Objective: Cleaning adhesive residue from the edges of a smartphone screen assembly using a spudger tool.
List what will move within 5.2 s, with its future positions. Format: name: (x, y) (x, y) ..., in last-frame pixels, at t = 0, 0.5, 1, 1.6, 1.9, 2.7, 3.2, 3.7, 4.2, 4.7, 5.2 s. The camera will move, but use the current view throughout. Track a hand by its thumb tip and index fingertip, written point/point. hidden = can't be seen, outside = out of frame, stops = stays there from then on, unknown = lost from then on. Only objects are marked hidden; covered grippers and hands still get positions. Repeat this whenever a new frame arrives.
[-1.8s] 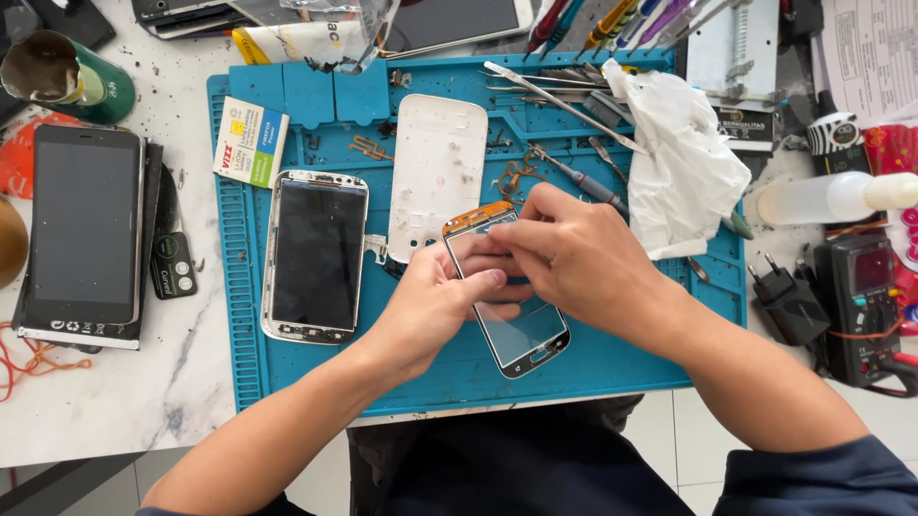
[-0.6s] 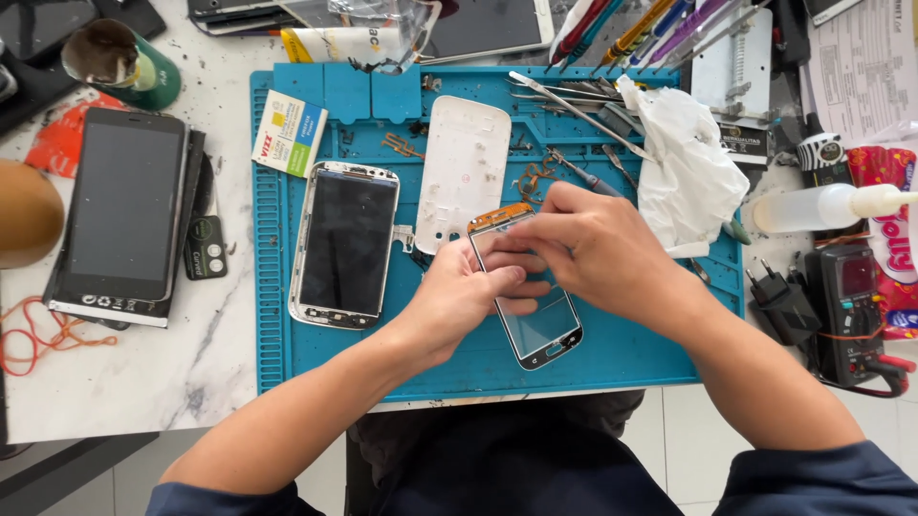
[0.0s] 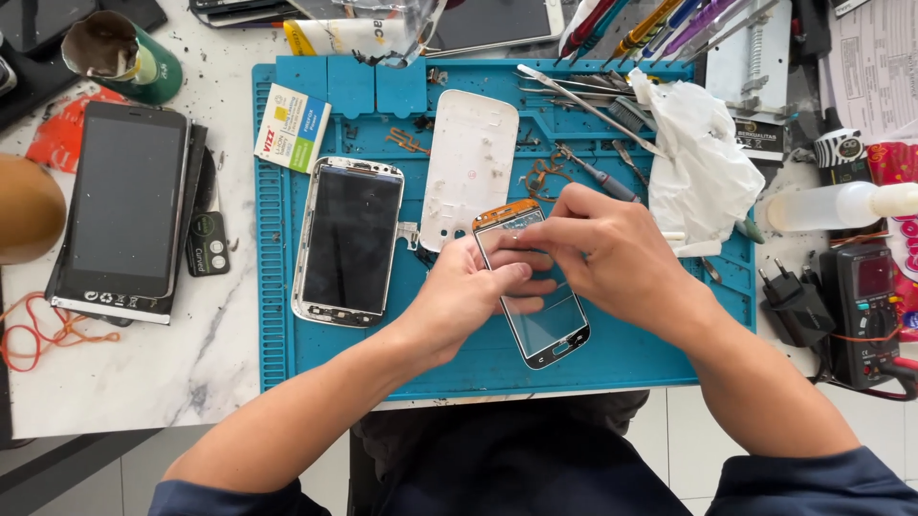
white-handled spudger: hidden (670, 242) (675, 247) (661, 247) (661, 247) (650, 241) (653, 263) (661, 273) (653, 276) (643, 267) (643, 267)
right hand: (544, 232)/(523, 240) (545, 228)/(523, 239) (555, 231)/(527, 241) (540, 231)/(512, 234) (541, 231)/(511, 234) (534, 224)/(507, 230) (534, 234)/(507, 232) (540, 242)/(515, 235) (538, 241)/(509, 237) (533, 236)/(503, 231) (529, 236)/(502, 232)

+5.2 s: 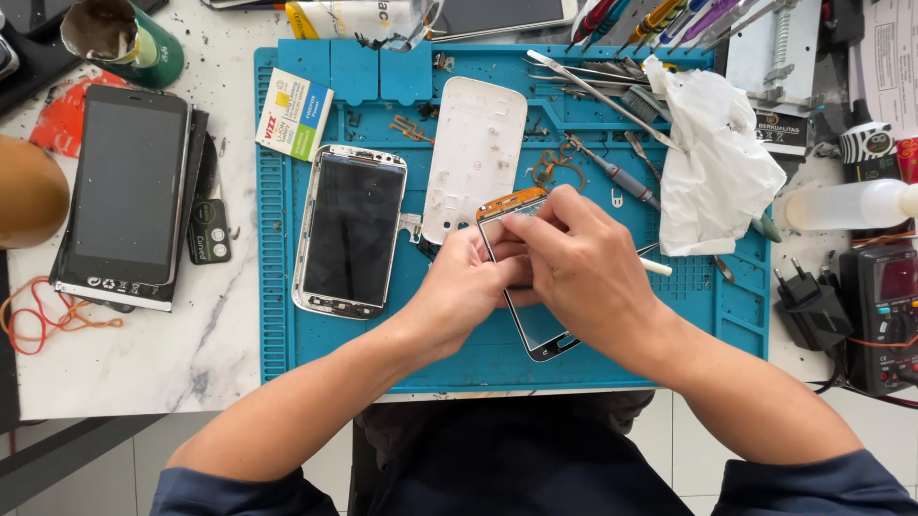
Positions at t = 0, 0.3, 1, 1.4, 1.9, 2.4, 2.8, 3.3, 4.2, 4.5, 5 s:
white-handled spudger: (654, 265) (660, 270) (659, 258) (652, 258) (657, 258) (657, 252) (666, 257) (662, 256) (663, 249) (650, 247) (651, 245)

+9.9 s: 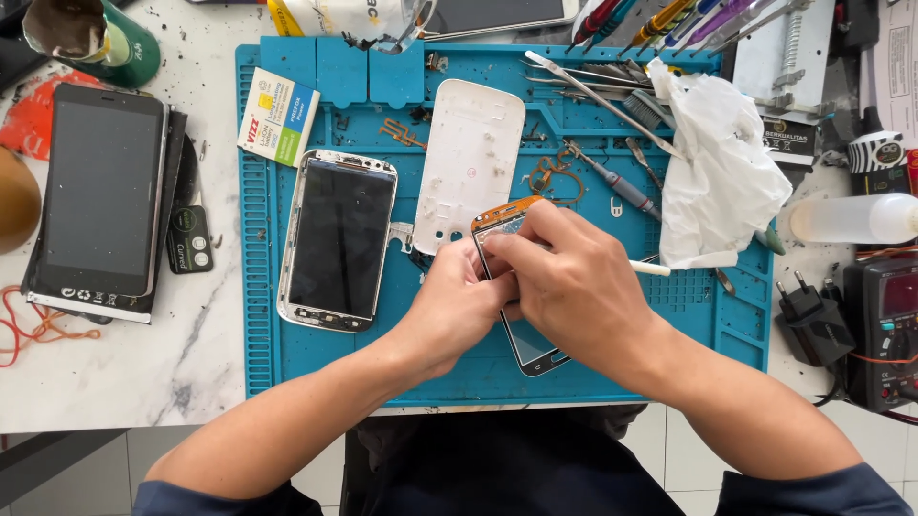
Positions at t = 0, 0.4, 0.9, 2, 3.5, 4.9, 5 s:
white-handled spudger: (647, 268) (652, 282) (647, 261) (661, 227) (632, 173) (624, 192) (628, 187)
right hand: (521, 247)/(491, 256) (525, 250)/(497, 247) (519, 244)/(489, 246) (537, 233)/(506, 250) (539, 211)/(502, 251) (514, 241)/(500, 268) (518, 238)/(500, 267)

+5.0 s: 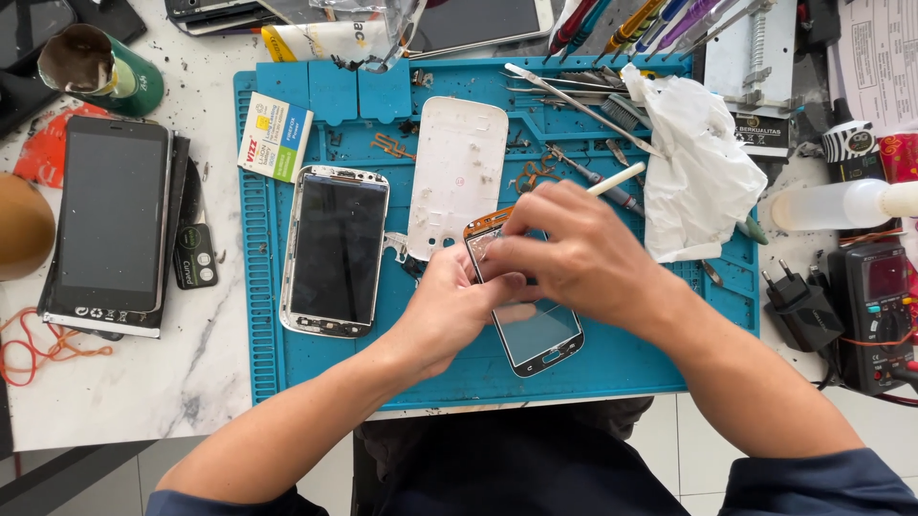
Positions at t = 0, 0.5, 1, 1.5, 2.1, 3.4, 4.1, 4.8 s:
white-handled spudger: (608, 183) (608, 186) (619, 177) (619, 217) (618, 233) (711, 251) hidden hidden
left hand: (530, 277)/(547, 252) (529, 275)/(541, 249) (532, 279)/(545, 256) (528, 277)/(539, 256) (523, 277)/(539, 257) (524, 262)/(525, 229) stops
right hand: (507, 236)/(492, 265) (509, 235)/(492, 261) (520, 219)/(501, 249) (520, 239)/(486, 245) (521, 241)/(482, 237) (554, 217)/(546, 192) (564, 211)/(539, 194) (561, 216)/(533, 195)

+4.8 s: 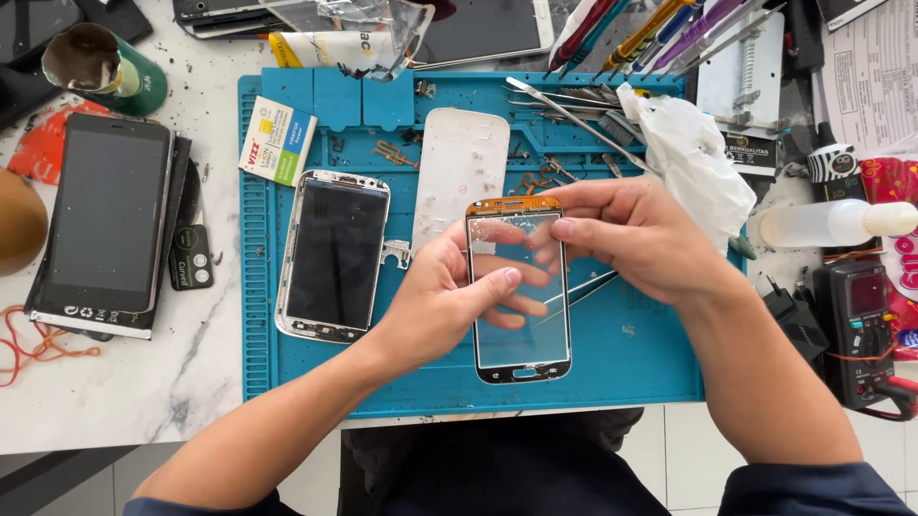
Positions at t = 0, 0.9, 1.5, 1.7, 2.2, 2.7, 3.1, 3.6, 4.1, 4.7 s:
white-handled spudger: hidden hidden hidden (682, 263) (605, 229) (682, 262) hidden hidden hidden (685, 260)
left hand: (518, 273)/(524, 241) (519, 286)/(526, 246) (515, 279)/(517, 241) (525, 288)/(525, 247) (519, 284)/(518, 242) (526, 290)/(524, 254) (525, 285)/(522, 251) (526, 290)/(523, 252) (527, 293)/(525, 255) (528, 297)/(525, 263)
right hand: (559, 227)/(531, 206) (558, 230)/(530, 209) (555, 209)/(528, 198) (544, 206)/(530, 208) (574, 187)/(570, 169) (542, 206)/(536, 213) (552, 220)/(532, 206) (563, 192)/(540, 215) (557, 191)/(552, 236) (529, 211)/(555, 245)

